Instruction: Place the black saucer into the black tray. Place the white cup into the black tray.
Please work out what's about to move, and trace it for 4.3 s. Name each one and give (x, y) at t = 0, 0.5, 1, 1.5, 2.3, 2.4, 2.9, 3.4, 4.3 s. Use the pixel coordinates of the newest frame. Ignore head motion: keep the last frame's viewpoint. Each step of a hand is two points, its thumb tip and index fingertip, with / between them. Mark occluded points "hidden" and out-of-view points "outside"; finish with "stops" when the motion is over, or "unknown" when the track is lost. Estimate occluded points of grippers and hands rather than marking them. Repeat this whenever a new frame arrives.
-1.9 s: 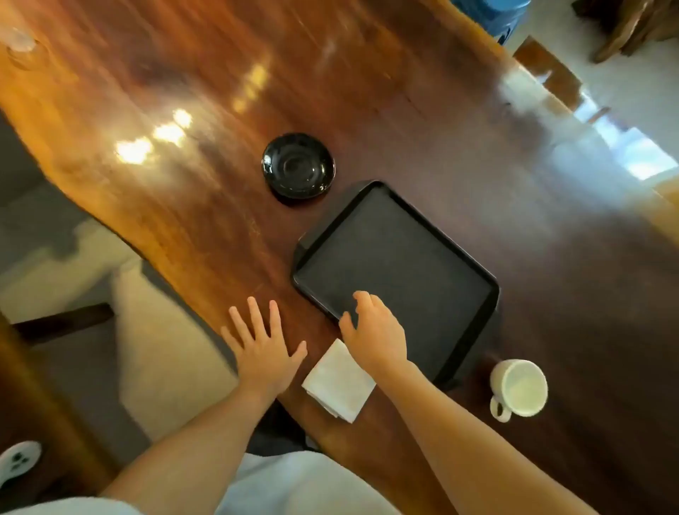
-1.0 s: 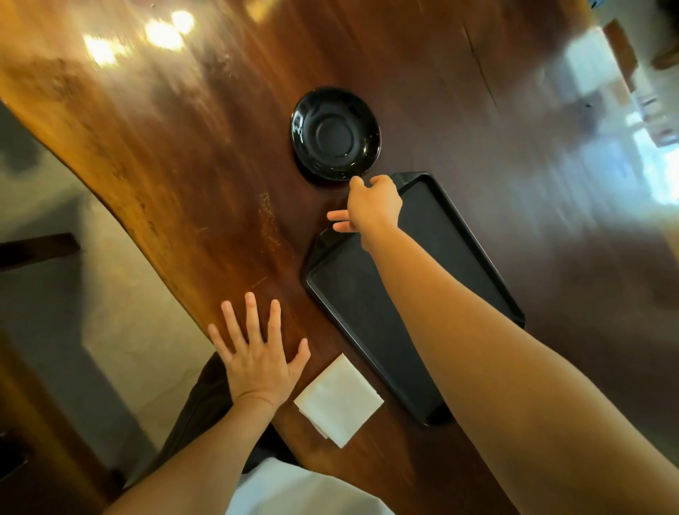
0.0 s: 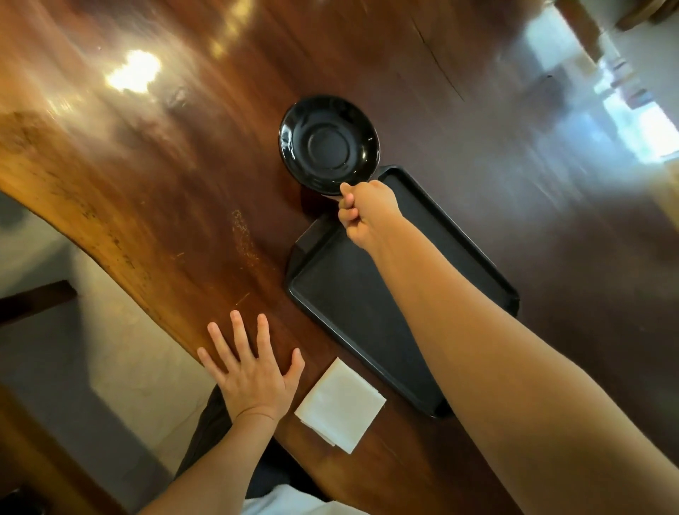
black saucer: (329, 145) (408, 214) (409, 237) stops
right hand: (344, 198)/(347, 187) (411, 264)/(418, 253) (411, 282)/(424, 272) (412, 277)/(407, 277) (471, 353)/(467, 352) (486, 372)/(480, 368) (533, 443)/(534, 445) (527, 430)/(516, 430) (522, 412)/(516, 410)

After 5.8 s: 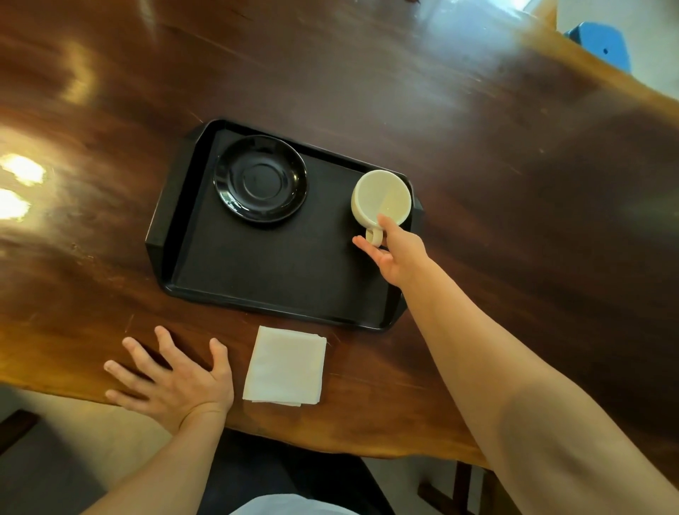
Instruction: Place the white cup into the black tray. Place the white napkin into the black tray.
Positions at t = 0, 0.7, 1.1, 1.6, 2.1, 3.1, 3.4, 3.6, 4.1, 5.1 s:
white cup: (381, 201) (380, 204) (380, 204) (380, 204) (380, 204) (380, 204) (380, 204) (380, 204) (380, 204) (397, 186)
white folded napkin: (285, 366) (285, 366) (285, 366) (283, 379) (297, 339) (310, 266) stops
right hand: (373, 220)/(381, 224) (333, 289)/(337, 273) (272, 375)/(272, 324) (275, 383)/(284, 338) (309, 329)/(301, 310) (325, 269)/(327, 256) (351, 262)/(355, 265) (368, 246)/(377, 249) (366, 235)/(366, 240) (385, 219)/(395, 227)

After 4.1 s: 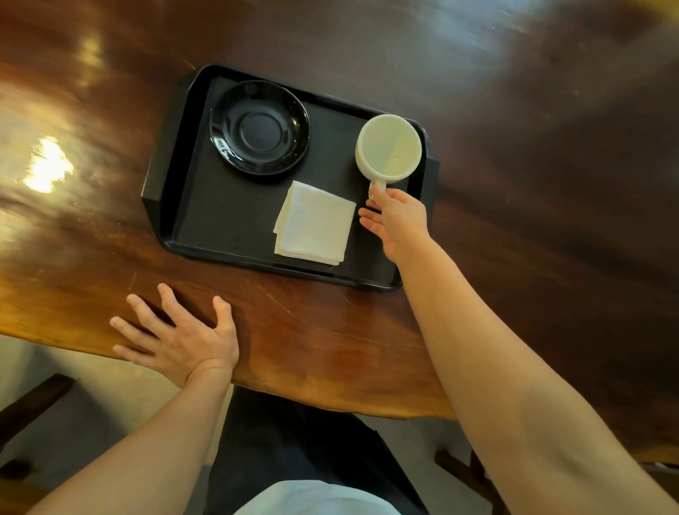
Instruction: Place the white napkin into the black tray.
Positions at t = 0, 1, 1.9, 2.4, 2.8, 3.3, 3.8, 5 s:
black saucer: (260, 127) (260, 127) (259, 127) (245, 114) stops
white cup: (388, 151) (408, 131) stops
white folded napkin: (314, 223) (314, 223) (314, 223) (314, 223) (314, 223) (303, 232) (312, 203) (309, 229)
right hand: (374, 187)/(373, 192) (394, 168)/(406, 178) (300, 168)/(301, 162) (283, 146)/(284, 151) (323, 201)/(329, 179) (347, 223)/(340, 223) (361, 202)/(351, 203) (359, 258)/(366, 248)

